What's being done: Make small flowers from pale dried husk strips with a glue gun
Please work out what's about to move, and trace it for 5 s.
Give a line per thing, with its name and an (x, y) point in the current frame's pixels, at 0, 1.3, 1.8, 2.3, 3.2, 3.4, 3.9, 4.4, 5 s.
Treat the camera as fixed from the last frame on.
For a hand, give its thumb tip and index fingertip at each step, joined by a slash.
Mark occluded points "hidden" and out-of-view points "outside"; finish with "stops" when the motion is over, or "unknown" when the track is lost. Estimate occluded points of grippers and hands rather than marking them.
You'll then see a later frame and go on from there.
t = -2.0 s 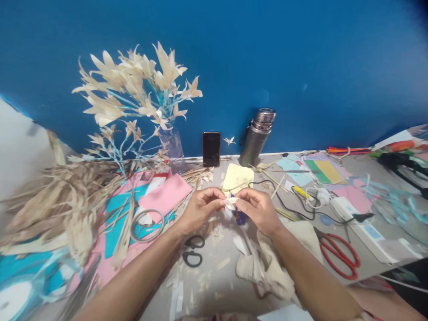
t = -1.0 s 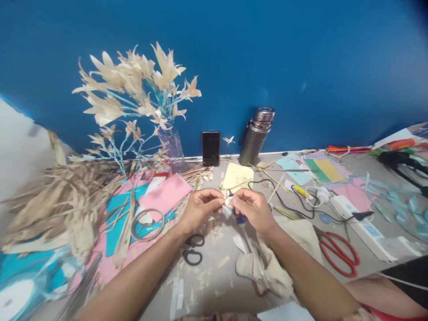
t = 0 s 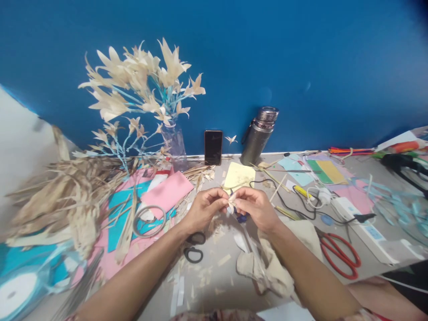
small pale husk flower: (231, 202) (225, 201) (220, 199) (225, 202) (227, 202) (228, 201) (230, 204) (231, 206) (227, 202)
left hand: (231, 200)/(228, 204) (225, 200)/(223, 201) (222, 204)/(220, 204) (227, 205)/(225, 205) stops
right hand: (234, 200)/(233, 201) (236, 195)/(231, 195) (234, 198)/(230, 201) (233, 201)/(231, 204) (233, 200)/(233, 207) (239, 196)/(234, 206) (233, 199)/(233, 207) (233, 198)/(233, 205) (238, 193)/(233, 202)

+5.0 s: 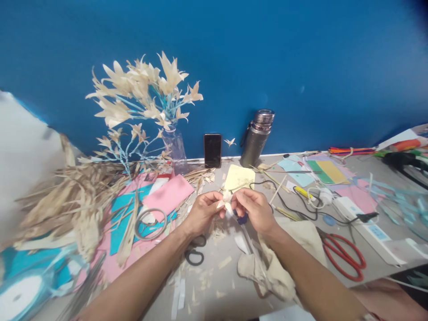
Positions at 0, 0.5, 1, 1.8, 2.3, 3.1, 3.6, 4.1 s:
left hand: (227, 204)/(225, 204) (228, 203)/(226, 206) (228, 206)/(228, 208) (226, 205)/(223, 204) (220, 195)/(222, 199) (225, 206)/(223, 206) (224, 204)/(223, 204) (221, 200)/(218, 199)
right hand: (237, 194)/(232, 203) (230, 200)/(231, 207) (231, 201)/(231, 207) (229, 203)/(231, 211) (229, 204)/(231, 211) (230, 199)/(232, 209) (227, 200)/(229, 210) (228, 202)/(226, 207)

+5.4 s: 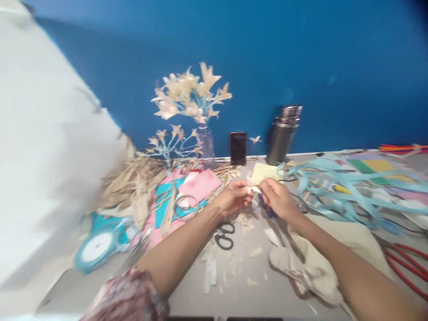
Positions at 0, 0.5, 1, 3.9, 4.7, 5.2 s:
small pale husk flower: (253, 190) (250, 188) (252, 192) (239, 176) (238, 176) (234, 172)
loose light blue ribbon: (338, 185) (338, 185) (338, 185) (380, 178) (379, 187) (379, 187)
left hand: (251, 192)/(249, 190) (249, 192)/(248, 191) (252, 193)/(251, 193) (242, 182)/(236, 181) (240, 179)/(235, 180) (236, 177)/(232, 178)
right hand: (260, 184)/(259, 193) (258, 181)/(256, 183) (262, 179)/(252, 189) (397, 120)/(394, 124) (262, 166)/(260, 169) (268, 169)/(266, 171)

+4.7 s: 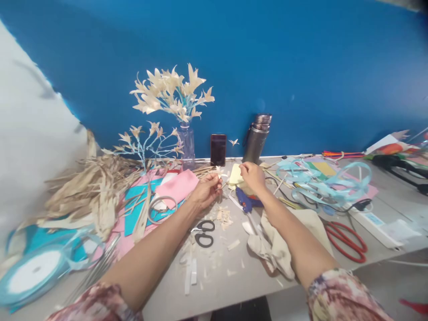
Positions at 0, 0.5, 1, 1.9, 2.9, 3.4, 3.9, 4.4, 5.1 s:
small pale husk flower: (220, 175) (217, 171) (223, 178) (217, 173) (229, 177) (228, 177) (212, 169) (214, 171) (216, 171)
left hand: (222, 178)/(217, 178) (218, 175)/(214, 177) (224, 179)/(220, 179) (216, 172)/(212, 182) (228, 180)/(224, 175) (226, 181)/(224, 180) (213, 171)/(210, 173) (212, 175)/(210, 176) (214, 175)/(211, 177)
right hand: (241, 166)/(239, 169) (246, 169)/(244, 171) (231, 168)/(228, 174) (235, 170)/(236, 173) (233, 172)/(234, 174) (231, 175)/(231, 177) (237, 167)/(236, 166) (241, 162)/(242, 164) (235, 166)/(237, 169)

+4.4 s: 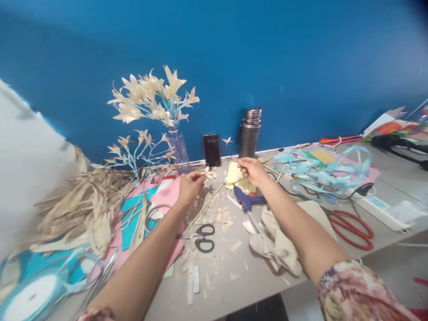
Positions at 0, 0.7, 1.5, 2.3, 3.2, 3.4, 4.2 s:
small pale husk flower: (208, 173) (210, 172) (193, 173) (201, 174) (199, 174) (204, 177) (207, 170)
left hand: (207, 177)/(205, 179) (209, 178)/(206, 179) (194, 171)/(192, 175) (200, 170)/(199, 174) (199, 170)/(194, 174) (202, 170)/(198, 175) (211, 173)/(207, 176)
right hand: (235, 161)/(237, 162) (229, 165)/(232, 168) (207, 176)/(205, 174) (204, 175)/(208, 178) (207, 170)/(207, 171) (203, 174)/(207, 182) (212, 184)/(215, 188)

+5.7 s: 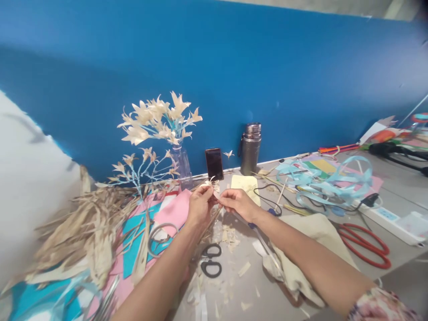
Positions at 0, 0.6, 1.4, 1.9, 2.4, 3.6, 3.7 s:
small pale husk flower: (211, 185) (210, 181) (210, 179) (218, 183) (213, 184) (223, 184) (227, 183)
blue glue gun: (253, 225) (253, 225) (253, 225) (253, 225) (253, 225) (253, 212) (253, 212)
left hand: (216, 186)/(212, 191) (218, 185)/(213, 188) (217, 183)/(212, 185) (222, 187)/(217, 188) (220, 189)/(214, 189) (229, 189)/(223, 189) (231, 187)/(225, 188)
right hand: (219, 200)/(221, 204) (221, 197)/(222, 201) (223, 195)/(224, 196) (223, 195)/(224, 199) (226, 189)/(224, 197) (264, 222)/(255, 212) (264, 222)/(256, 212)

